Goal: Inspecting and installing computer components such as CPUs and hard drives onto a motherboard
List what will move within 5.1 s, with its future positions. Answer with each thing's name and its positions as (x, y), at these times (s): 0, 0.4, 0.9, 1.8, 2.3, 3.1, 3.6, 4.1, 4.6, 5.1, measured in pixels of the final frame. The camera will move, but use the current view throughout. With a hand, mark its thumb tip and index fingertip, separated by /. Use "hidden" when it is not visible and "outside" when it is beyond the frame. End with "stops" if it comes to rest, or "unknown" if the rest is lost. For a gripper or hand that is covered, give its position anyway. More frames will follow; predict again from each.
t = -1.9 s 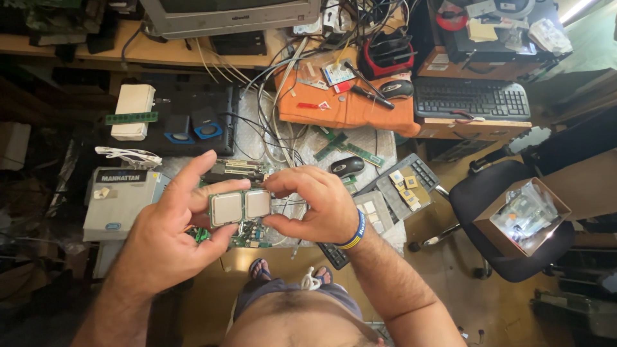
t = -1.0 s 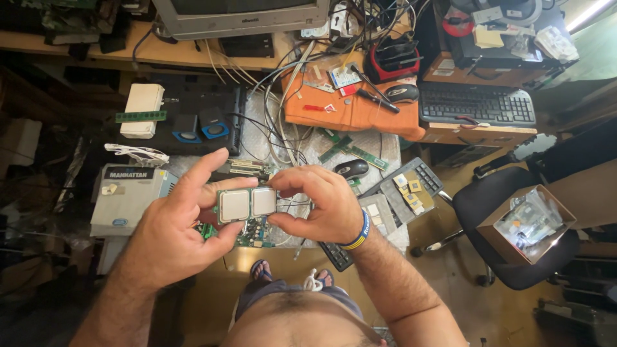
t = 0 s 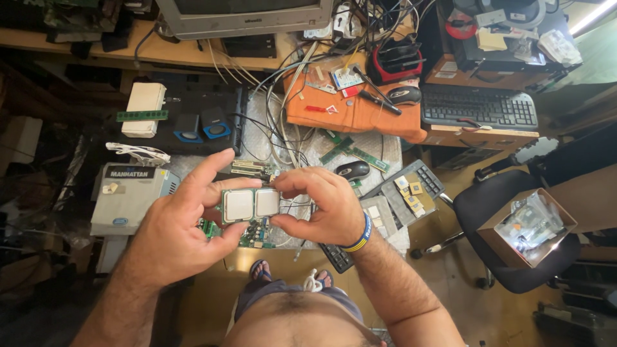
square CPU with silver heat spreader: (238, 205) (246, 201) (238, 223) (143, 296) (128, 281) (191, 301) (191, 284) (218, 265) (221, 259) (232, 227)
square CPU with silver heat spreader: (267, 201) (275, 200) (372, 221) (143, 209) (134, 201) stops
left hand: (243, 227)/(230, 151) (247, 227)/(238, 153) (249, 237)/(241, 190) (153, 306)/(145, 277) (133, 294)/(130, 258) (188, 317)/(221, 262) (189, 319)/(211, 274) (184, 298)/(197, 277) (189, 295)/(202, 276) (195, 297)/(206, 279)
right hand: (270, 219)/(280, 186) (277, 217)/(287, 187) (370, 236)/(378, 219) (145, 218)/(152, 200) (157, 225)/(172, 213) (189, 294)/(182, 283) (188, 290)/(194, 272) (209, 272)/(221, 255) (212, 266)/(224, 249) (225, 237)/(232, 218)

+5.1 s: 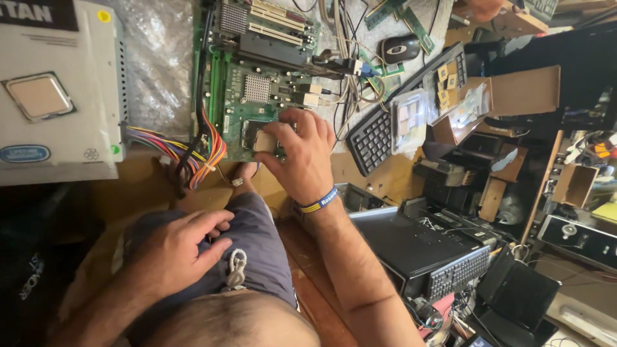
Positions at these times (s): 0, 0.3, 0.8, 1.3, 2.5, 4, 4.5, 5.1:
left hand: (226, 243)/(234, 217) (220, 242)/(226, 216) (217, 239)/(225, 214) (242, 213)/(245, 187) (256, 191)/(255, 150) (253, 133)/(263, 121) (241, 190)/(256, 170) (254, 163)/(247, 114)
right hand: (252, 156)/(267, 128) (257, 153)/(265, 124) (252, 152)/(263, 123) (257, 147)/(265, 126) (257, 138)/(257, 127) (301, 197)/(303, 182) (258, 193)/(273, 150) (292, 194)/(295, 183)

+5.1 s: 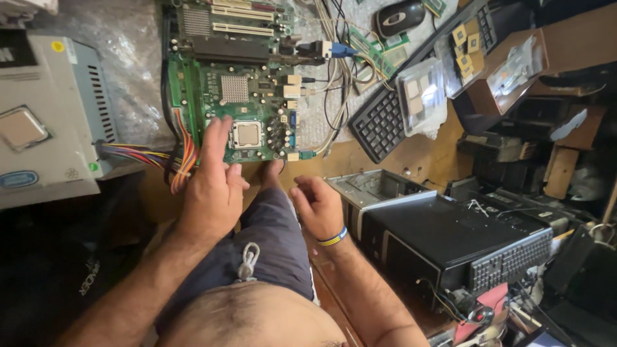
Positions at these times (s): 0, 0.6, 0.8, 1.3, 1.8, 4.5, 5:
left hand: (233, 166)/(214, 118) (233, 157)/(238, 112) (230, 157)/(240, 110) (234, 160)/(248, 109) (231, 157)/(245, 116) unknown
right hand: (291, 191)/(294, 180) (308, 183)/(310, 171) (288, 158)/(287, 142) (269, 137)/(254, 112) (269, 137)/(255, 115) unknown

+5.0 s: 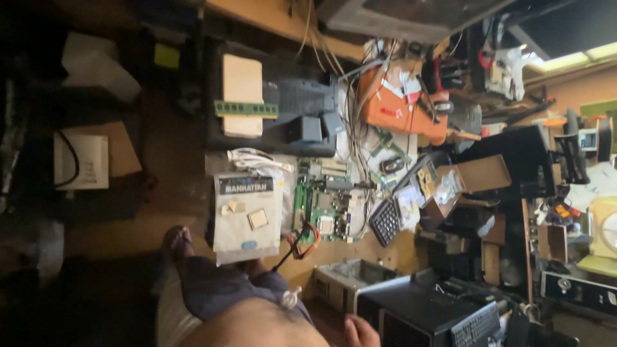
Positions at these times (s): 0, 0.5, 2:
right hand: (348, 319)/(346, 315) (286, 249)/(290, 226) (292, 220)/(287, 208)

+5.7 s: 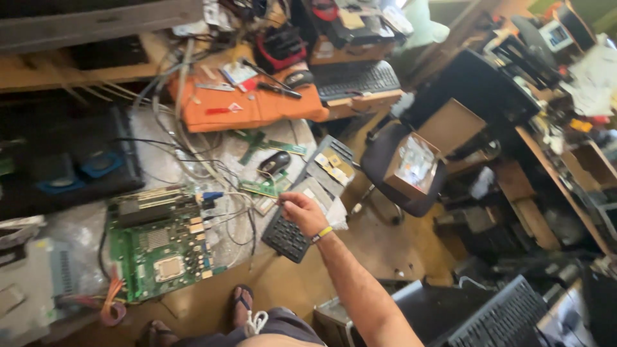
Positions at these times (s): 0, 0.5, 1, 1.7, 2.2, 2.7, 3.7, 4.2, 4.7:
small thin metal tool: (278, 200) (283, 197) (283, 202) (288, 205) (291, 208) (292, 207) stops
right hand: (285, 205)/(281, 196) (290, 203)/(287, 196) (291, 213)/(288, 204) (295, 212)/(292, 208) (295, 218)/(296, 210) (298, 219)/(297, 209) (303, 220)/(302, 211) stops

